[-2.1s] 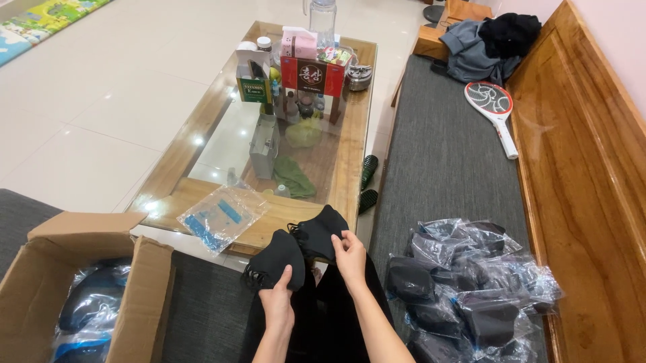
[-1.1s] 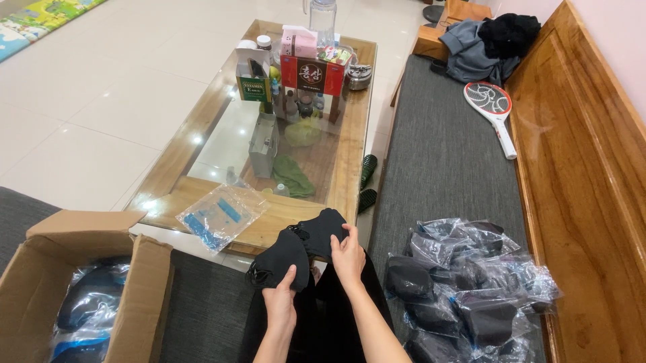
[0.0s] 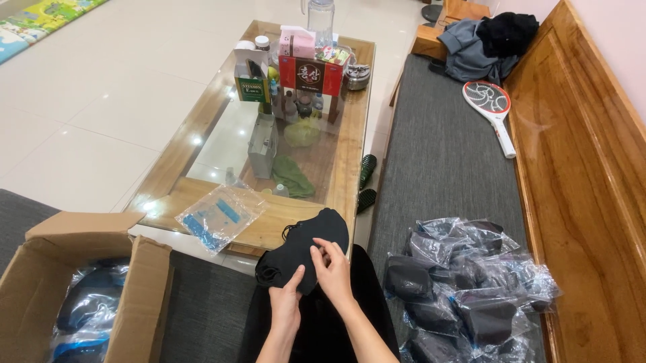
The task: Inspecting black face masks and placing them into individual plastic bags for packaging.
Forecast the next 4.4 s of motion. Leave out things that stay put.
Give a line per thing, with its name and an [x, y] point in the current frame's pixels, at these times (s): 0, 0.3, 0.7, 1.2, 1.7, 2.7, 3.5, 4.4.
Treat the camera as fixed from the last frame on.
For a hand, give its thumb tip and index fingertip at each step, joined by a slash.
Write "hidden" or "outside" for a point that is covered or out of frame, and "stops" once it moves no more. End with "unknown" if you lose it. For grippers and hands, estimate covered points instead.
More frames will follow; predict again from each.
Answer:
small bunch of black face masks: [286, 264] [285, 265] [286, 264] [285, 261] [285, 261] [297, 266] [282, 260] [269, 262]
left hand: [305, 266]/[297, 258] [307, 268]/[297, 255] [305, 270]/[292, 257] [301, 267]/[289, 256] [300, 266]/[288, 255] [318, 274]/[309, 258] [301, 267]/[290, 255] [282, 268]/[274, 263]
right hand: [313, 249]/[312, 240] [312, 251]/[314, 238] [310, 254]/[312, 238] [305, 258]/[309, 240] [304, 259]/[309, 239] [317, 250]/[318, 232] [305, 262]/[307, 262] [333, 241]/[338, 240]

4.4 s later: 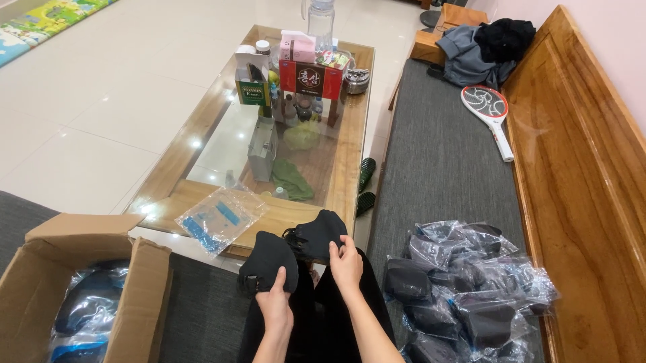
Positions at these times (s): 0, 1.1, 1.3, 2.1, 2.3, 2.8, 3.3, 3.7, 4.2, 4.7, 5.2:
small bunch of black face masks: [270, 263] [277, 264] [280, 262] [282, 260] [281, 259] [282, 257] [283, 261] [269, 262] [273, 262] [275, 261] [281, 261]
left hand: [282, 269]/[275, 265] [291, 269]/[290, 263] [296, 268]/[295, 261] [299, 268]/[294, 261] [300, 268]/[296, 261] [300, 267]/[298, 261] [298, 268]/[293, 259] [285, 267]/[278, 260] [288, 267]/[285, 260] [291, 267]/[295, 263] [297, 268]/[301, 264]
right hand: [333, 242]/[338, 241] [331, 243]/[336, 236] [329, 245]/[333, 235] [305, 262]/[306, 254] [305, 262]/[306, 260] [304, 261]/[305, 261] [318, 248]/[320, 248] [335, 236]/[336, 238] stops

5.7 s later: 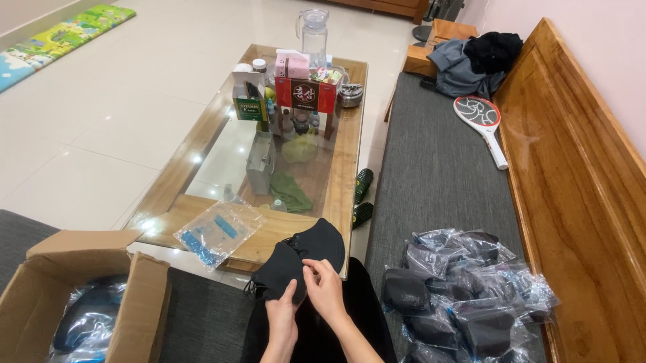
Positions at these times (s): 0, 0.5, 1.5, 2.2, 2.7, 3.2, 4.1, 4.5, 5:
small bunch of black face masks: [278, 272] [275, 274] [270, 278] [263, 280] [268, 279] [272, 276] [275, 273] [276, 276] [255, 281]
left hand: [295, 280]/[296, 278] [294, 282]/[292, 277] [288, 282]/[289, 276] [279, 283]/[286, 276] [283, 283]/[289, 275] [289, 282]/[293, 275] [296, 281]/[293, 275] [296, 283]/[291, 270] [273, 280]/[276, 274]
right hand: [306, 268]/[301, 263] [298, 277]/[297, 270] [318, 252]/[319, 252] [332, 249]/[336, 244] [332, 251]/[338, 240] [311, 264]/[307, 264] [296, 279]/[297, 278] [308, 263]/[308, 263] [326, 250]/[328, 251]

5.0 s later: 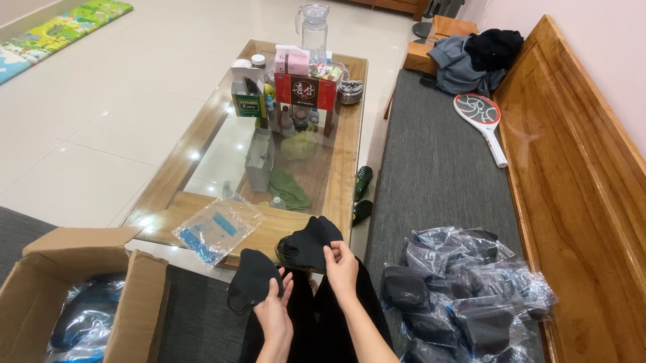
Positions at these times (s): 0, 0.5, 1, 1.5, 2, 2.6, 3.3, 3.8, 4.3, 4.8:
small bunch of black face masks: [255, 278] [261, 277] [264, 276] [268, 275] [274, 270] [278, 267] [303, 242] hidden hidden hidden
left hand: [273, 277]/[276, 271] [278, 277]/[282, 270] [281, 278]/[287, 271] [284, 277]/[290, 271] [290, 274]/[303, 278] [294, 273]/[306, 285] [286, 275]/[287, 273] [291, 268]/[288, 260] [310, 268]/[308, 254] [305, 270]/[307, 255]
right hand: [326, 247]/[328, 248] [328, 247]/[333, 242] [329, 249]/[334, 241] [328, 248]/[332, 242] [303, 260]/[299, 268] [295, 269]/[297, 270] [321, 245]/[321, 245] [325, 245]/[340, 231] [320, 245]/[343, 230] [317, 248]/[340, 236]

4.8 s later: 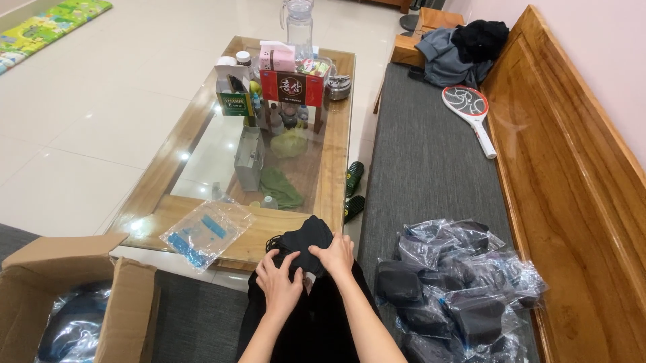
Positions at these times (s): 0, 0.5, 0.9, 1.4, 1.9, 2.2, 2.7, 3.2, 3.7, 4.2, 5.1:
left hand: [299, 270]/[300, 255] [290, 267]/[293, 256] [305, 247]/[305, 224] [305, 255]/[308, 227] [308, 254]/[313, 230] [297, 256]/[310, 234] [293, 258]/[305, 236] [300, 257]/[307, 238] [298, 260]/[309, 232] [298, 263]/[312, 234] [288, 247]/[272, 231]
right hand: [310, 248]/[333, 235] [308, 248]/[331, 224] [307, 251]/[327, 215] [308, 256]/[316, 241] [314, 253]/[317, 239] [315, 255]/[316, 243] [314, 257]/[317, 235] [313, 254]/[320, 232] [315, 255]/[317, 241] [314, 255]/[317, 241] [315, 251]/[318, 236]

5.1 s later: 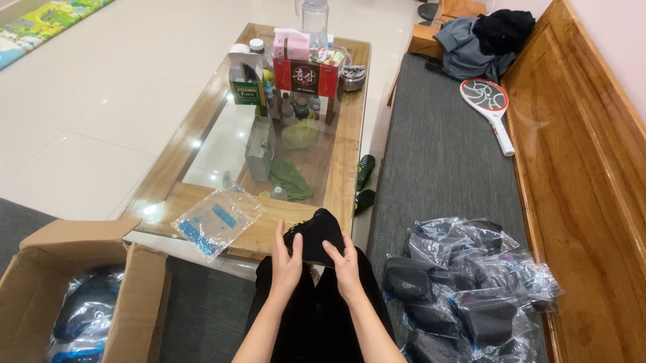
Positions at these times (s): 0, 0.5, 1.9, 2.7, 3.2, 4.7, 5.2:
stack of black face masks: [316, 237] [306, 241] [324, 240] [319, 249] [320, 250] [303, 270] [301, 245]
clear plastic bag with blue print: [217, 221] [217, 221] [271, 231] [277, 229] [293, 231] [304, 270] [301, 241]
left hand: [298, 236]/[282, 220] [277, 230]/[303, 227] [297, 245]/[295, 243] [298, 250]/[301, 248] [312, 262]/[312, 253] [302, 262]/[301, 248] [289, 237]/[295, 235]
right hand: [324, 241]/[327, 226] [310, 244]/[320, 229] [320, 242]/[329, 236] [313, 249]/[320, 242] [321, 244]/[321, 243] [299, 276]/[303, 248] [294, 255]/[323, 227]

